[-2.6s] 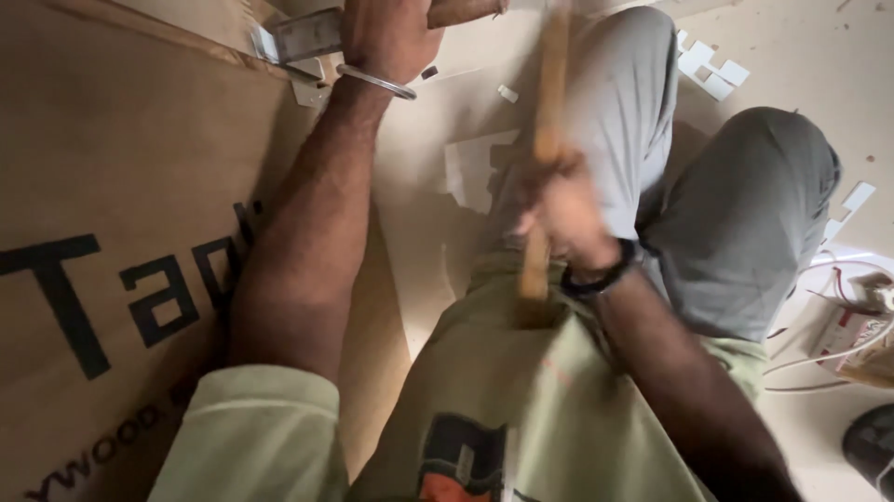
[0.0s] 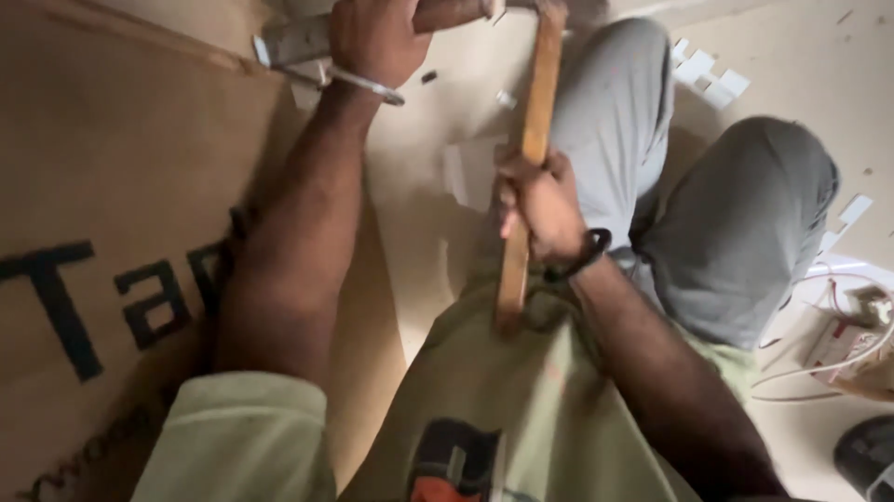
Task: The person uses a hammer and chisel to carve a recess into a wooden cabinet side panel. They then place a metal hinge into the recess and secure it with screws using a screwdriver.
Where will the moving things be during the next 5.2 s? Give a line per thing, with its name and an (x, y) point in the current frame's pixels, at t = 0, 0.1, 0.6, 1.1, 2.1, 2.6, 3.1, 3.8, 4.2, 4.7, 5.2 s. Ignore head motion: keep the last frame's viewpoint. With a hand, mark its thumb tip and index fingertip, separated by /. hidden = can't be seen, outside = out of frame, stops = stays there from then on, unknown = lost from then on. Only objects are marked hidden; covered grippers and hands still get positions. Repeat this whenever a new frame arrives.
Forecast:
wooden-handled hammer: (534, 146) (561, 137) (553, 154) (613, 133) (591, 176) (626, 130) (627, 139) (633, 154) (630, 154) (641, 155) (611, 99)
wooden-handled chisel: hidden (364, 17) (369, 28) (449, 76) (555, 141) (461, 33) (432, 29) (396, 24) (391, 24) stops
right hand: (542, 149)/(534, 151) (545, 156)/(542, 160) (537, 173)/(541, 176) (591, 142)/(593, 146) (566, 178)/(565, 182) (603, 142)/(599, 153) (617, 144)/(610, 172) (629, 161)/(610, 179) (626, 165)/(608, 183) (633, 171)/(615, 171) (609, 108)/(596, 116)

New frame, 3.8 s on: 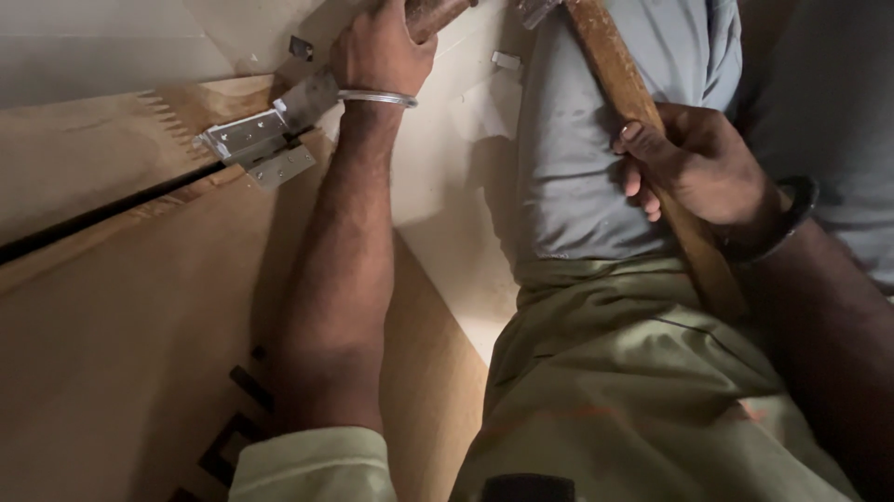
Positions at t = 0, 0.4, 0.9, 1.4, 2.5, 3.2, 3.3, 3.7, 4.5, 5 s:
wooden-handled hammer: (638, 119) (636, 119) (646, 118) (597, 67) (683, 38) (566, 99) (560, 64) (532, 86) (778, 18) (661, 34)
wooden-handled chisel: (374, 52) (371, 52) (368, 57) (365, 52) (344, 66) (363, 58) (334, 44) (364, 63) (377, 81) (420, 79)
left hand: (426, 35)/(401, 1) (420, 35)/(400, 1) (406, 31)/(391, 5) (406, 31)/(385, 2) (376, 49)/(357, 16) (392, 33)/(370, 2) (381, 31)/outside (398, 48)/(383, 16) (408, 63)/(399, 35) (452, 67)/(449, 25)
right hand: (634, 128)/(621, 151) (633, 132)/(620, 155) (640, 138)/(622, 142) (597, 78)/(585, 90) (655, 57)/(621, 69) (631, 52)/(601, 75) (578, 103)/(557, 122) (595, 116)/(577, 114) (757, 6)/(710, 38) (641, 31)/(639, 48)

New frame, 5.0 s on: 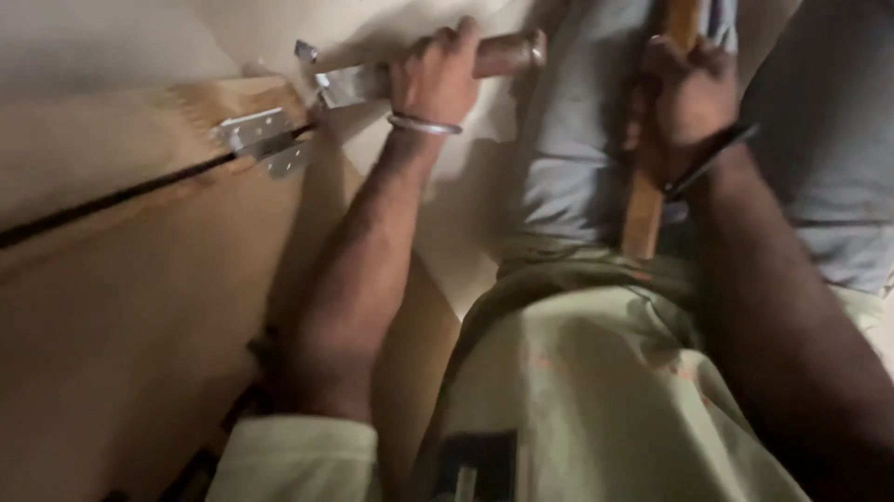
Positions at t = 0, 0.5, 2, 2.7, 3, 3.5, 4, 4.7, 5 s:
wooden-handled hammer: (676, 49) (669, 11) (699, 4) outside (707, 1) (707, 0) outside (627, 43) (637, 43)
wooden-handled chisel: (430, 70) (463, 96) (472, 54) stops
left hand: (462, 61)/(463, 18) (507, 99)/(491, 38) (282, 92)/(271, 93) (306, 113)/(302, 102) (314, 113)/(304, 95) (321, 91)/(304, 82) (277, 23)/(270, 10) (374, 33)/(370, 21) outside
right hand: (658, 44)/(654, 61) outside/(645, 27) outside/(662, 38) (680, 4)/(659, 47) (682, 3)/(661, 48) (683, 5)/(662, 55) (688, 2)/(665, 49) outside/(603, 34) outside/(612, 28)

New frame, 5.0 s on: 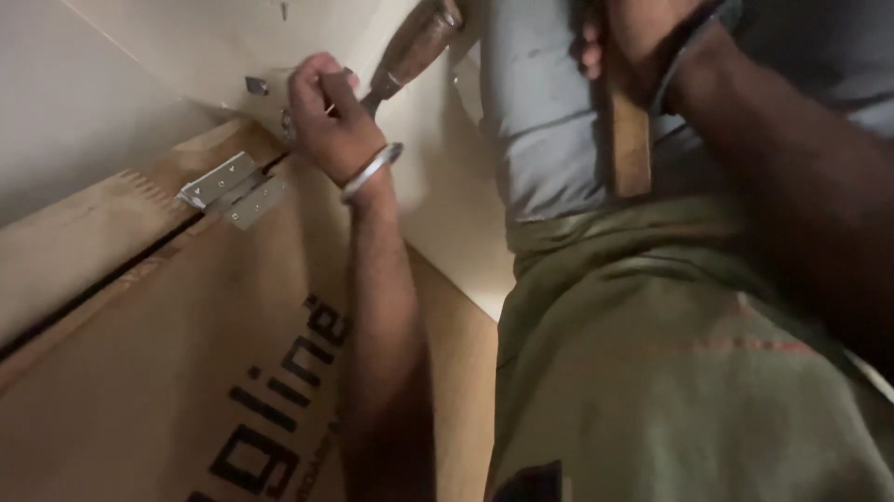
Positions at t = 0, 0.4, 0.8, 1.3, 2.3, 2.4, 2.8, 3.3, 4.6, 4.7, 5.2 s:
wooden-handled hammer: (622, 21) (644, 2) (653, 63) (641, 57) (634, 80) (631, 80) (639, 78) (559, 103) (585, 117) (633, 73) (665, 65)
wooden-handled chisel: (388, 77) (388, 77) (449, 134) (444, 146) (359, 115) (358, 116) (360, 121) (358, 113) (348, 105) (350, 107) (347, 113)
left hand: (328, 71)/(324, 62) (314, 47)/(270, 1) (492, 128)/(483, 85) (487, 118)/(488, 84) (419, 59)/(414, 39) (416, 59)/(411, 39) (418, 64)/(405, 41) (416, 60)/(399, 47) (412, 53)/(395, 43) (411, 58)/(394, 45) (405, 65)/(388, 47)
right hand: outside/(590, 15) outside/(614, 33) (625, 61)/(619, 95) (618, 58)/(623, 87) (610, 84)/(610, 106) (611, 83)/(611, 104) (615, 84)/(617, 104) (551, 117)/(544, 118) (568, 119)/(561, 135) (597, 88)/(591, 113) (651, 64)/(645, 89)

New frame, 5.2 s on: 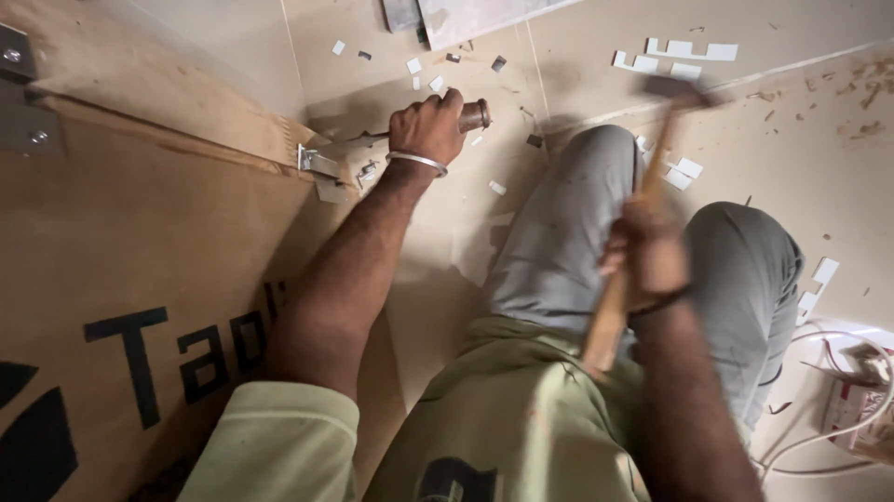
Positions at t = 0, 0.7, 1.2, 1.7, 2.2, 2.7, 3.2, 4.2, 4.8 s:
wooden-handled hammer: (643, 206) (624, 214) (615, 208) (584, 240) (590, 240) (586, 240) (585, 239) (524, 231) (546, 240)
left hand: (458, 122)/(452, 103) (445, 134)/(440, 122) (444, 129)/(441, 112) (446, 129)/(443, 115) (444, 129)/(440, 115) stops
right hand: (634, 202)/(625, 216) (590, 205)/(591, 214) (585, 218)/(582, 217) (565, 238)/(565, 235) (567, 242)/(571, 245) (564, 242)/(568, 244) (563, 238)/(568, 244) (516, 220)/(508, 238) (536, 230)/(532, 249)

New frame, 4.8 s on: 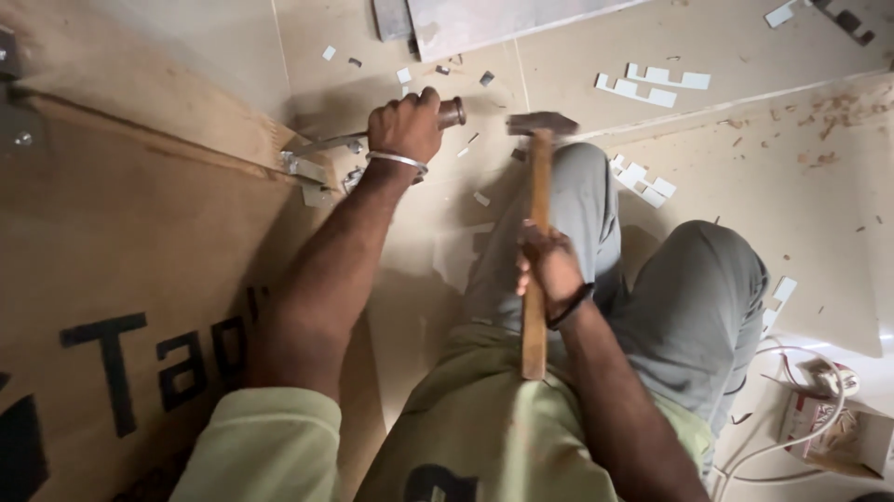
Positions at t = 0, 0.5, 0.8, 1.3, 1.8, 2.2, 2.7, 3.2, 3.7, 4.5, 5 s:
wooden-handled hammer: (538, 230) (566, 230) (566, 232) (565, 231) (555, 221) (583, 220) (586, 216) (616, 205) (532, 227) (527, 151) (529, 142)
wooden-handled chisel: (379, 131) (396, 144) (394, 143) (394, 147) (394, 147) (392, 149) (396, 142) (397, 140) (387, 128) (395, 111) (393, 105)
left hand: (433, 120)/(428, 104) (448, 136)/(445, 119) (446, 135)/(444, 119) (448, 142)/(444, 125) (450, 141)/(446, 124) (447, 136)/(443, 121) (447, 132)/(443, 116) (447, 130)/(444, 119) (439, 109)/(433, 96) (428, 99)/(421, 81) (436, 103)/(432, 85)
right hand: (528, 220)/(523, 239) (555, 219)/(551, 236) (557, 221)/(552, 239) (556, 219)/(551, 237) (547, 214)/(541, 225) (582, 211)/(569, 222) (575, 208)/(564, 223) (590, 204)/(581, 214) (514, 231)/(518, 242) (512, 156)/(514, 168) (514, 151)/(515, 163)

